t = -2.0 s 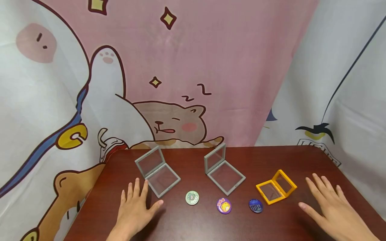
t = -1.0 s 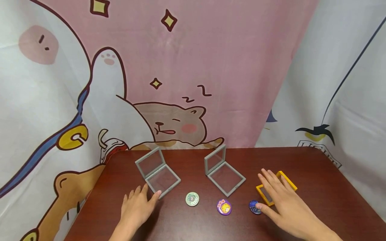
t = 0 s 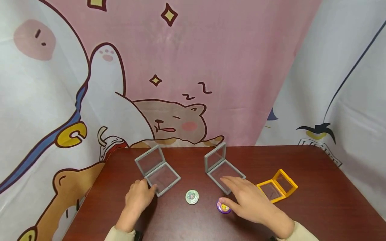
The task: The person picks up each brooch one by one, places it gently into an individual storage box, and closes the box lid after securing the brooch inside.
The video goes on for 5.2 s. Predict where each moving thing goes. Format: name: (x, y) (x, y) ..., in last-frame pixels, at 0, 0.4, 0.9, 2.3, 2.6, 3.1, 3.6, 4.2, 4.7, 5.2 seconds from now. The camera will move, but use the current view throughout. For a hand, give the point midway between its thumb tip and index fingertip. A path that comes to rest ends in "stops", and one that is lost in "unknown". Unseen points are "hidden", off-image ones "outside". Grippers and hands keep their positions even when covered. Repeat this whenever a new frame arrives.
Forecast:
gray hinged display box: (158, 172) (158, 172) (158, 172) (160, 180) (161, 182) (163, 185) (166, 188) stops
round pale green brooch: (192, 197) (192, 197) (192, 197) (193, 196) (191, 190) (179, 184) (170, 185) (168, 193) stops
left hand: (155, 187) (154, 186) (154, 186) (155, 193) (156, 195) (157, 197) stops
right hand: (224, 190) (209, 195) (196, 200) (198, 201) (195, 194) (182, 186) (173, 186) (171, 195) (169, 198) (169, 191)

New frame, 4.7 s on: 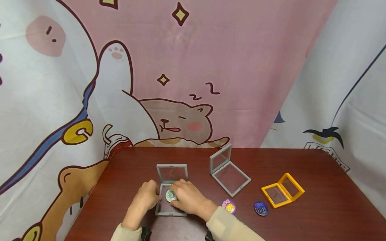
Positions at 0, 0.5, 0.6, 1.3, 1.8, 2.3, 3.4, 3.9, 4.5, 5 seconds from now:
gray hinged display box: (172, 190) (172, 190) (172, 190) (172, 190) (172, 191) (172, 194) (171, 198) stops
left hand: (163, 198) (163, 198) (163, 198) (164, 199) (163, 199) (163, 199) (161, 190) (161, 200) (160, 211) (161, 216)
right hand: (174, 198) (173, 191) (174, 187) (185, 166) (187, 169) (187, 174) (187, 190) (185, 204) (187, 214) (188, 217)

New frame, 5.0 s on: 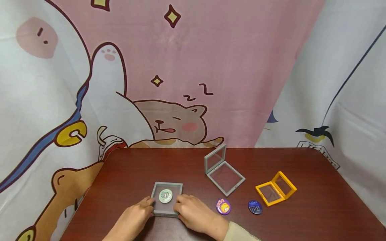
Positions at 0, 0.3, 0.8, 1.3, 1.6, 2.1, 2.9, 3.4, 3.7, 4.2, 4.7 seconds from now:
round purple and yellow brooch: (223, 206) (223, 206) (223, 206) (223, 206) hidden hidden (222, 209) (224, 209) (226, 206) (232, 200) (236, 195)
left hand: (156, 216) (156, 216) (155, 217) (155, 216) (155, 217) (156, 217) (159, 217) (169, 196) (179, 184) (193, 174) (203, 167)
right hand: (183, 216) (183, 217) (182, 216) (183, 210) (191, 208) (207, 211) (224, 211) (227, 212) (229, 208) (234, 200) (237, 195)

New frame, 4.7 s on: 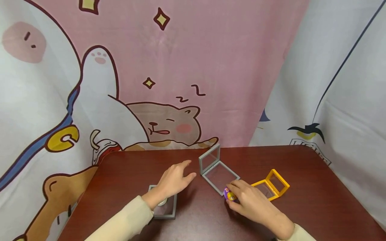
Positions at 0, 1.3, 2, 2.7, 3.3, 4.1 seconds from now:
gray hinged display box: (217, 171) (215, 173) (213, 180) (213, 185) stops
round purple and yellow brooch: (230, 194) (233, 186) (227, 181) (217, 184) (213, 190) (213, 193)
left hand: (198, 168) (206, 160) (204, 162) stops
right hand: (232, 194) (235, 185) (229, 181) (219, 184) (215, 191) (216, 192)

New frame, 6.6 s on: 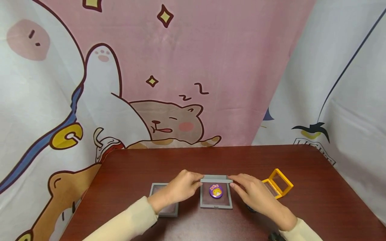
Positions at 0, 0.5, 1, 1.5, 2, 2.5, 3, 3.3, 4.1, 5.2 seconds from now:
left hand: (208, 180) (208, 189) (209, 198) (206, 203) (203, 205) (202, 209) (204, 209) stops
right hand: (234, 182) (234, 192) (233, 200) (233, 206) (233, 208) (234, 210) (233, 211) (233, 211) (248, 202) (255, 206)

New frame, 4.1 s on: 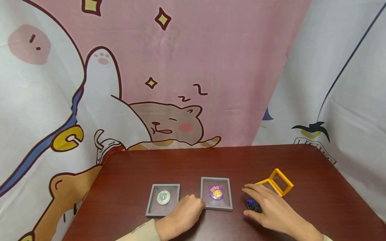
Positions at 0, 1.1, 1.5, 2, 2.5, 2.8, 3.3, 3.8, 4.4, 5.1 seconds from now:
round dark blue brooch: (253, 205) (253, 205) (257, 201) (266, 197) (272, 196) (274, 194) (277, 191) (280, 188) (277, 188) (270, 192)
left hand: (204, 210) (206, 210) (214, 194) (246, 174) (260, 171) (266, 177) (265, 184) (261, 188) (259, 195) (259, 199)
right hand: (247, 202) (255, 206) (259, 202) (266, 198) (273, 198) (275, 197) (278, 194) (281, 190) (279, 190) (272, 194)

